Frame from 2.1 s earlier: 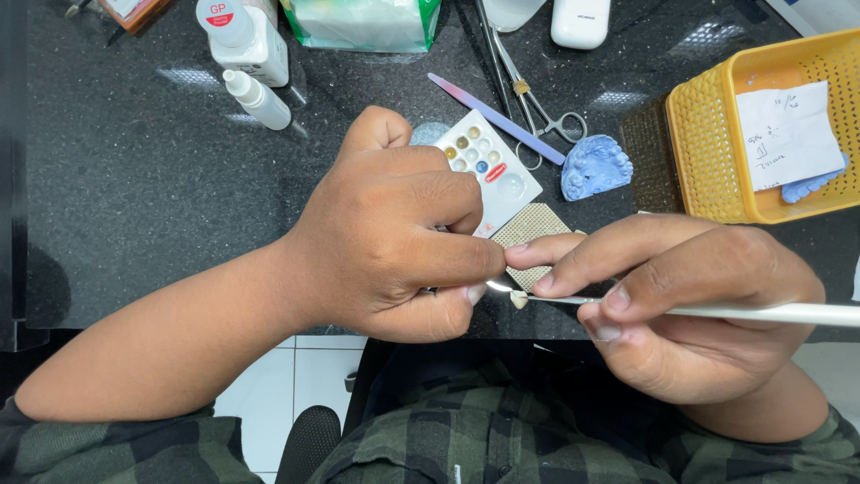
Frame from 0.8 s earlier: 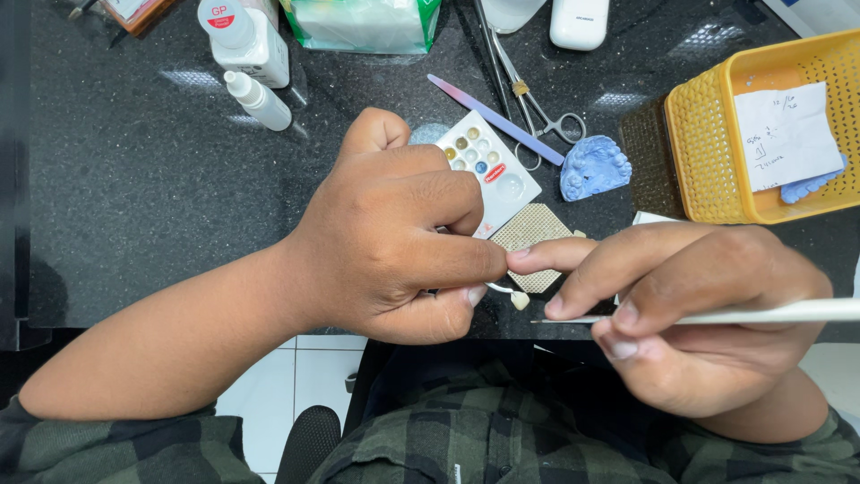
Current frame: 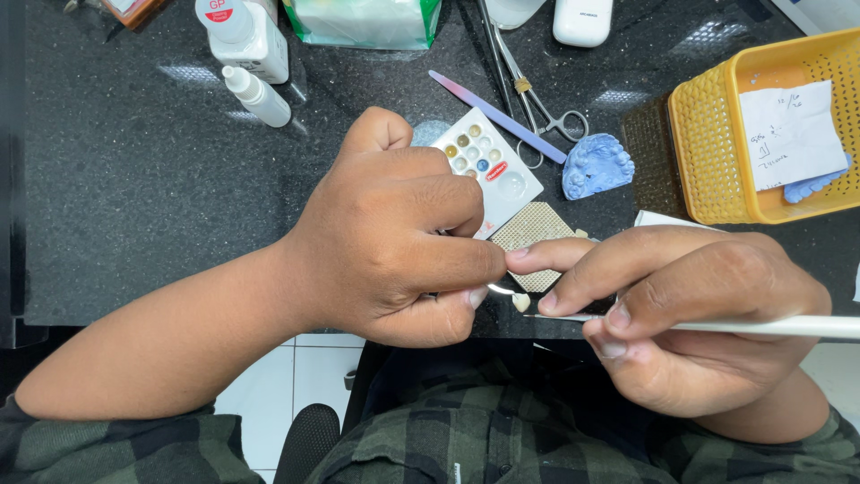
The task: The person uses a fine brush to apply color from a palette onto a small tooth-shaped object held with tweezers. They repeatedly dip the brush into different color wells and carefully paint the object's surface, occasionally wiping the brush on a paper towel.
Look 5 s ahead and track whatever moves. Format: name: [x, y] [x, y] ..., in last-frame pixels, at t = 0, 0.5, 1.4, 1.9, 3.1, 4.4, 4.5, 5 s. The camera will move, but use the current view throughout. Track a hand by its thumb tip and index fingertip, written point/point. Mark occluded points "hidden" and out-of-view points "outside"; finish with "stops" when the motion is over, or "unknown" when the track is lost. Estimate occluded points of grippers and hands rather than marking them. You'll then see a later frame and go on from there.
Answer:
fine white-handled brush: [726, 325] [732, 327] [736, 319] [740, 308] [498, 253] [795, 367] [798, 398] [693, 387]
small ivory tooth crown: [521, 302] [521, 302] [521, 306] [521, 307] [447, 151] [426, 152] [420, 162] [407, 174]
metal tweezers: [494, 286] [495, 287] [494, 292] [494, 292] [414, 158] [399, 163] [398, 172] [391, 185]
left hand: [473, 295]/[474, 280] [472, 295]/[476, 280] [472, 300]/[481, 281] [473, 302]/[481, 282] [374, 178]/[423, 166] [391, 185]/[420, 170] [394, 200]/[422, 181] [412, 211]/[423, 187]
right hand: [603, 312]/[625, 305] [603, 316]/[626, 305] [615, 315]/[637, 303] [626, 312]/[648, 297] [427, 243]/[426, 231] [733, 319]/[753, 315] [758, 335]/[778, 353] [673, 339]/[693, 354]

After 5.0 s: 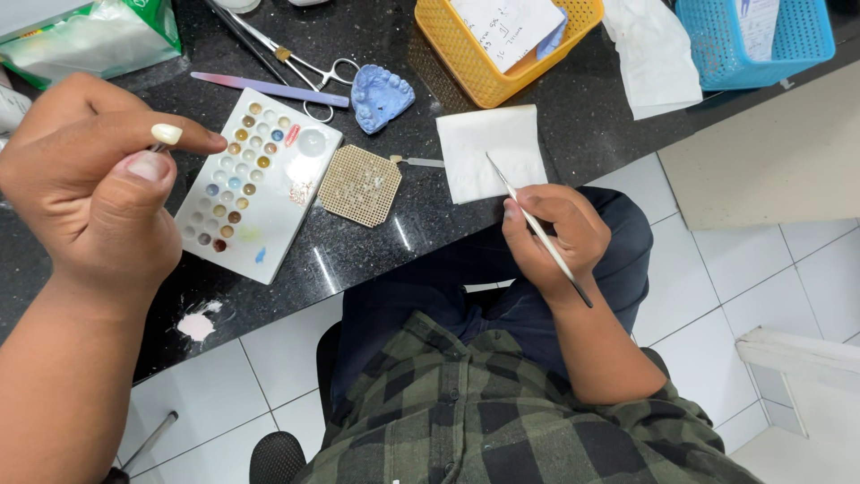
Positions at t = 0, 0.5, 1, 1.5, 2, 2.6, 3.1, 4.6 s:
fine white-handled brush: [537, 229] [534, 234] [546, 239] [545, 235] [563, 252] [419, 96] [393, 96] [420, 143]
small ivory tooth crown: [167, 133] [169, 132] [164, 132] [166, 130] [240, 157] [293, 199] [291, 187] [298, 189]
metal tweezers: [156, 148] [159, 146] [155, 147] [156, 145] [209, 168] [269, 194] [271, 182] [277, 184]
left hand: [176, 158]/[206, 148] [176, 158]/[205, 145] [170, 157]/[202, 148] [168, 156]/[203, 146] [223, 178]/[251, 161] [256, 205]/[278, 191] [248, 189]/[281, 180] [255, 191]/[282, 183]
right hand: [508, 199]/[525, 203] [506, 209]/[516, 208] [514, 210]/[531, 211] [514, 205]/[532, 209] [533, 223]/[550, 220] [345, 103]/[344, 64] [339, 142]/[335, 115] [355, 178]/[345, 154]

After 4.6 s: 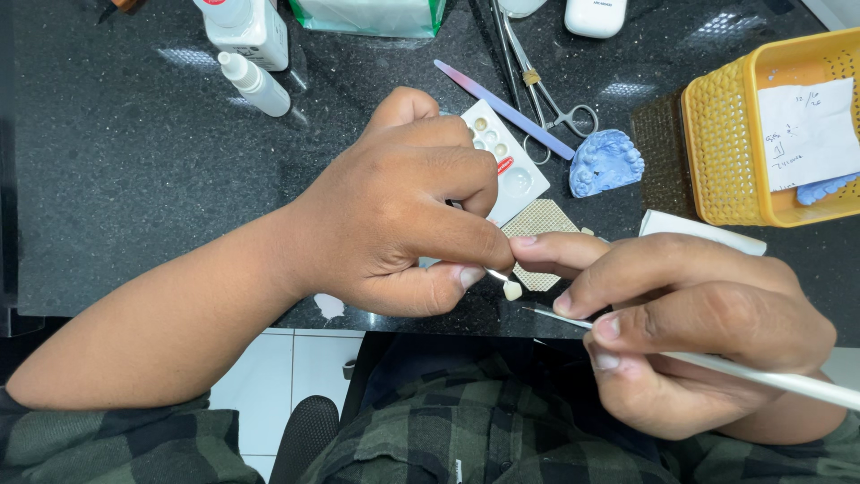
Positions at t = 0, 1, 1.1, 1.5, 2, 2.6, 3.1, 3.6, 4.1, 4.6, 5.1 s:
fine white-handled brush: [719, 364] [709, 357] [710, 357] [709, 357] [708, 338] [706, 363] [710, 364] [723, 366] [734, 370] [727, 387] [716, 381]
left hand: [472, 275]/[493, 268] [473, 274]/[491, 268] [475, 273]/[490, 266] [473, 272]/[491, 266] [480, 288]/[460, 274] [478, 287]/[458, 272] [476, 286]/[463, 273] [477, 286]/[471, 269] [483, 294]/[482, 273] [484, 300]/[483, 274] [480, 294]/[474, 273]
right hand: [592, 326]/[607, 312] [588, 314]/[606, 299] [591, 311]/[609, 297] [594, 316]/[608, 301] [599, 304]/[619, 296] [585, 323]/[594, 316] [585, 324]/[595, 313] [595, 319]/[607, 313] [608, 328]/[625, 324] [597, 339]/[620, 326] [592, 327]/[616, 318]

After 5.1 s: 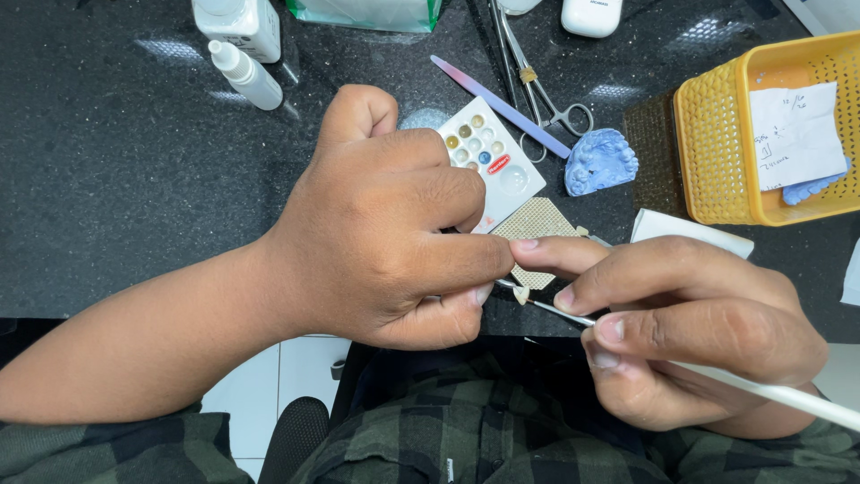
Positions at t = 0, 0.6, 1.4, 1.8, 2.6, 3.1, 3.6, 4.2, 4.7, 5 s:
fine white-handled brush: [719, 375] [717, 379] [707, 359] [703, 358] [703, 356] [708, 356] [711, 363] [717, 345] [708, 366] [702, 370]
left hand: [483, 291]/[477, 270] [484, 292]/[465, 272] [480, 287]/[435, 275] [479, 286]/[434, 274] [479, 286]/[434, 274] [482, 284]/[439, 272] [489, 288]/[447, 269] [480, 291]/[435, 280] stops
right hand: [594, 323]/[621, 314] [590, 327]/[618, 320] [580, 311]/[595, 309] [581, 309]/[593, 310] [577, 310]/[591, 311] [580, 307]/[597, 305] [589, 316]/[601, 314] [598, 314]/[605, 306] [576, 328]/[588, 323] [570, 327]/[582, 325]

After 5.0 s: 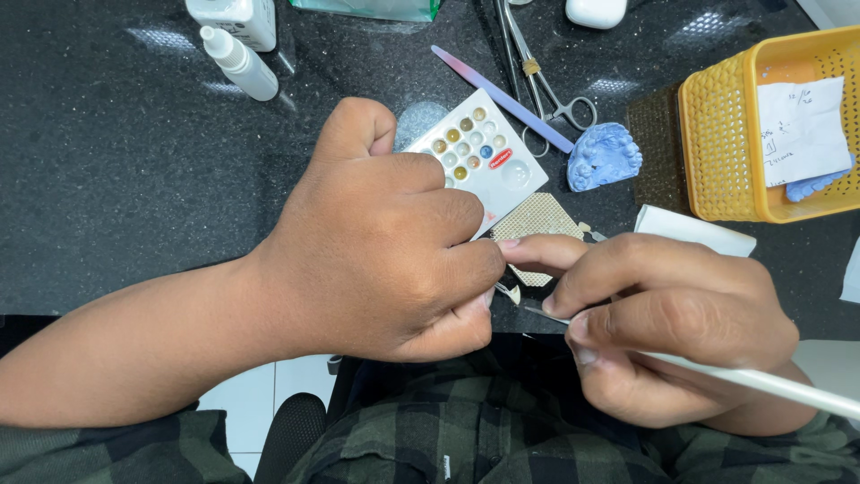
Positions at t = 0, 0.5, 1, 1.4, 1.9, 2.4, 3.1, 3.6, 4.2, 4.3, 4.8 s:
fine white-handled brush: [712, 370] [726, 348] [726, 349] [766, 349] [768, 390] [761, 393] [764, 386] [770, 380] [777, 375] [778, 377] [831, 371]
small ivory tooth crown: [515, 294] [516, 293] [516, 295] [538, 297] [543, 300] [540, 293] [539, 293] [544, 300] [543, 301] [543, 300] [550, 315]
metal tweezers: [500, 286] [501, 286] [501, 288] [519, 288] [522, 290] [522, 283] [520, 282] [525, 289] [525, 290] [525, 290] [491, 244]
left hand: [478, 288]/[432, 276] [480, 288]/[434, 277] [481, 289]/[431, 280] [494, 295]/[484, 270] [502, 289]/[503, 268] [501, 294]/[494, 268] [499, 293]/[488, 267] [505, 295]/[516, 267] [506, 290]/[510, 268] [506, 290]/[508, 267] [506, 289]/[532, 290]
right hand: [576, 325]/[589, 323] [590, 309]/[601, 310] [589, 310]/[602, 306] [655, 330]/[658, 316] [625, 346]/[667, 331] [611, 338]/[649, 326] [614, 339]/[653, 325] [630, 332]/[680, 326] [634, 333]/[666, 320] [632, 331]/[663, 323] [706, 345]/[729, 329]

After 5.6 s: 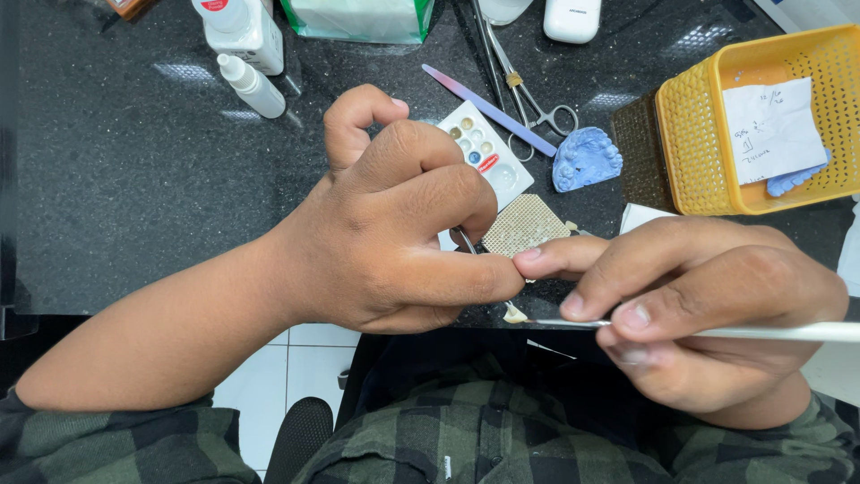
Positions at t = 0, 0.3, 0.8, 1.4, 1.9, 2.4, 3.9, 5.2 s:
fine white-handled brush: [739, 332] [730, 340] [716, 345] [709, 339] [727, 319] [727, 313] [727, 307] outside
small ivory tooth crown: [515, 315] [510, 321] [509, 321] [509, 319] [519, 325] [521, 316] [523, 304] [487, 242]
metal tweezers: [468, 243] [465, 251] [464, 256] [465, 255] [463, 253] [462, 249] [501, 292] [456, 251]
left hand: [475, 285]/[481, 296] [471, 279]/[477, 293] [471, 267]/[477, 289] [467, 259]/[475, 285] [469, 288]/[485, 290] [477, 287]/[502, 287] [460, 297]/[491, 292] [472, 253]/[511, 246]
right hand: [631, 328]/[636, 305] [625, 337]/[633, 320] [604, 330]/[617, 313] [596, 328]/[616, 311] [648, 324]/[644, 311] [645, 314]/[647, 305] [633, 311]/[641, 297] [830, 273]/[834, 243]

